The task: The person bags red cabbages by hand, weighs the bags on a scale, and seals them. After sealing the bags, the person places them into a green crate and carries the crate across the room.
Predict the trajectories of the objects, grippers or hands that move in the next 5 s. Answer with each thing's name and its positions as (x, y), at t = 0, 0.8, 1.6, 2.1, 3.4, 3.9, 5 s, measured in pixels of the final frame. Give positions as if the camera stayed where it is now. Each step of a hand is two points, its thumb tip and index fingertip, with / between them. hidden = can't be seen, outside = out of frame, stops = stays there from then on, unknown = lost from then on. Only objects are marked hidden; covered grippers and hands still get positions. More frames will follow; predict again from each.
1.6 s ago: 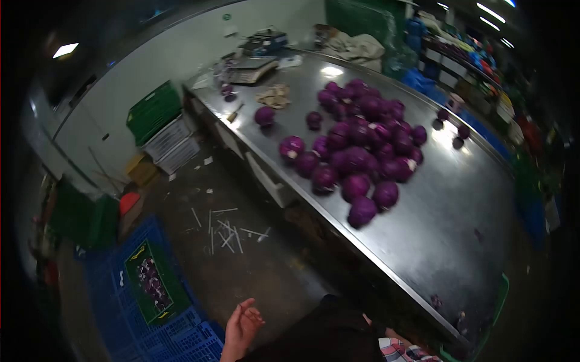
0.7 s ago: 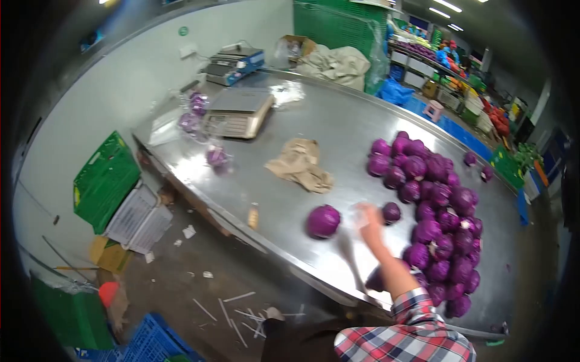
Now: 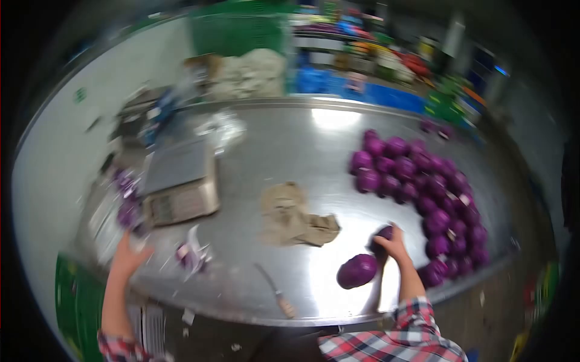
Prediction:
dark red cabbage: (384, 238) (188, 284) (167, 248) (156, 155) (167, 173) (175, 245) (187, 279)
small red cabbage: (188, 256) (188, 256) (166, 258) (151, 164) (153, 183) (159, 245) (162, 278)
clear plastic bag: (193, 253) (199, 279) (167, 245) (158, 154) (157, 156) (163, 258) (174, 318)
white adhesive backing strip: hidden (184, 311) (135, 235) (130, 144) (129, 126) hidden (172, 353)
left hand: (150, 251)/(127, 227) (166, 292)/(170, 285) (120, 231)/(125, 226) (113, 148)/(115, 144) (115, 149)/(121, 152) (122, 262)/(127, 259) (144, 335)/(153, 340)
right hand: (377, 240)/(392, 223) (162, 274)/(161, 257) (163, 225)/(164, 222) (154, 132)/(152, 129) (156, 130)/(158, 136) (177, 282)/(171, 271) (209, 361)/outside

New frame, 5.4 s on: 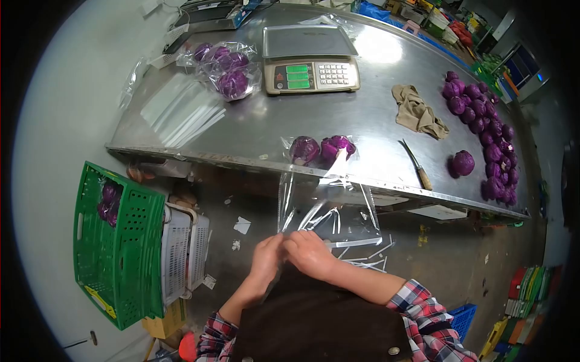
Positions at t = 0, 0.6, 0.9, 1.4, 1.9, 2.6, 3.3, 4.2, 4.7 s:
dark red cabbage: (337, 151) (337, 151) (337, 151) (337, 151) (331, 120) (347, 169) (351, 175) (120, 200) (133, 255)
small red cabbage: (304, 150) (304, 150) (304, 150) (304, 150) (300, 121) (320, 166) (316, 170) (111, 225) (130, 273)
clear plastic bag: (324, 195) (322, 196) (321, 199) (327, 169) (320, 115) (339, 160) (331, 166) (105, 208) (127, 258)
white adhesive backing strip: (340, 244) (339, 247) (428, 289) hidden hidden hidden hidden hidden hidden
left hand: (279, 234)/(288, 238) (276, 233)/(286, 241) (252, 208)/(257, 211) (284, 164)/(285, 156) (275, 118)/(278, 126) (324, 138)/(320, 142) (314, 141)/(313, 142) (88, 229)/(92, 220) (113, 268)/(120, 277)
right hand: (289, 253)/(289, 248) (322, 269)/(325, 268) (430, 304)/(438, 290) (364, 166)/(358, 154) (361, 110)/(357, 124) (391, 167)/(389, 171) (362, 160)/(358, 167) (106, 172)/(112, 188) (160, 165)/(162, 175)

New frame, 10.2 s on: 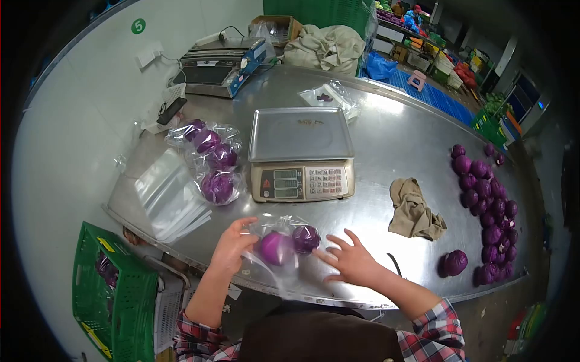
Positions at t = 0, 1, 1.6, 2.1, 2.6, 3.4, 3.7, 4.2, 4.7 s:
dark red cabbage: (305, 239) (328, 239) (317, 242) (312, 263) (303, 256) (284, 309) stops
bright purple cabbage: (275, 248) (300, 249) (289, 252) (283, 255) (283, 244) (272, 279) stops
clear plastic bag: (283, 252) (308, 242) (303, 270) (309, 230) (314, 214) (290, 301) (286, 313) stops
white adhesive backing strip: hidden (310, 252) (304, 301) (310, 218) (324, 199) (291, 343) (283, 348) (296, 353) hidden
left hand: (255, 237)/(255, 221) (251, 229)/(255, 220) (258, 282)/(256, 270) (256, 212)/(259, 201) (269, 208)/(274, 198) (253, 326)/(256, 321) (249, 334)/(254, 337) (249, 334)/(252, 337) (235, 313)/(229, 297)
right hand: (328, 278)/(320, 250) (365, 222)/(362, 236) (365, 285)/(359, 290) (379, 215)/(378, 220) (394, 184)/(384, 190) (336, 334)/(334, 343) (340, 352)/(339, 357) (254, 355)/(253, 351) outside/(407, 356)

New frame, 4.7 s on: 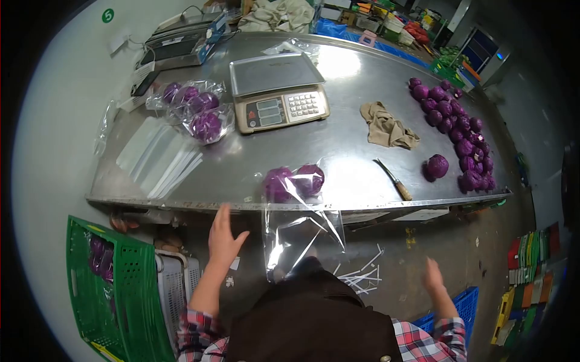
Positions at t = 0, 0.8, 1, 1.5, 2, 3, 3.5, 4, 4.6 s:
dark red cabbage: (309, 179) (317, 138) (309, 125) (319, 139) (322, 140) (217, 167) (82, 301) (99, 288) hidden
bright purple cabbage: (280, 184) (282, 157) (277, 147) (287, 160) (264, 166) (207, 183) (91, 303) (104, 302) hidden
clear plastic bag: (301, 222) (294, 144) (288, 137) (300, 167) (304, 176) (229, 184) (96, 296) (105, 296) hidden
white adhesive backing strip: hidden hidden hidden hidden hidden hidden (154, 286) (223, 254) (292, 273)
left hand: (249, 238)/(240, 217) (254, 142)/(261, 151) (255, 146)/(261, 156) (309, 169)/(301, 155) (311, 185)/(294, 164) (190, 184)/(200, 181) (83, 314)/(85, 299) (95, 307)/(101, 307) (106, 307)/(111, 313)
right hand: (427, 275)/(428, 261) (334, 131)/(332, 142) (329, 142)/(328, 155) (333, 180)/(333, 192) (317, 160)/(313, 159) (252, 169)/(241, 189) (135, 253)/(139, 270) (231, 248)/(229, 242) (293, 259)/(293, 258)

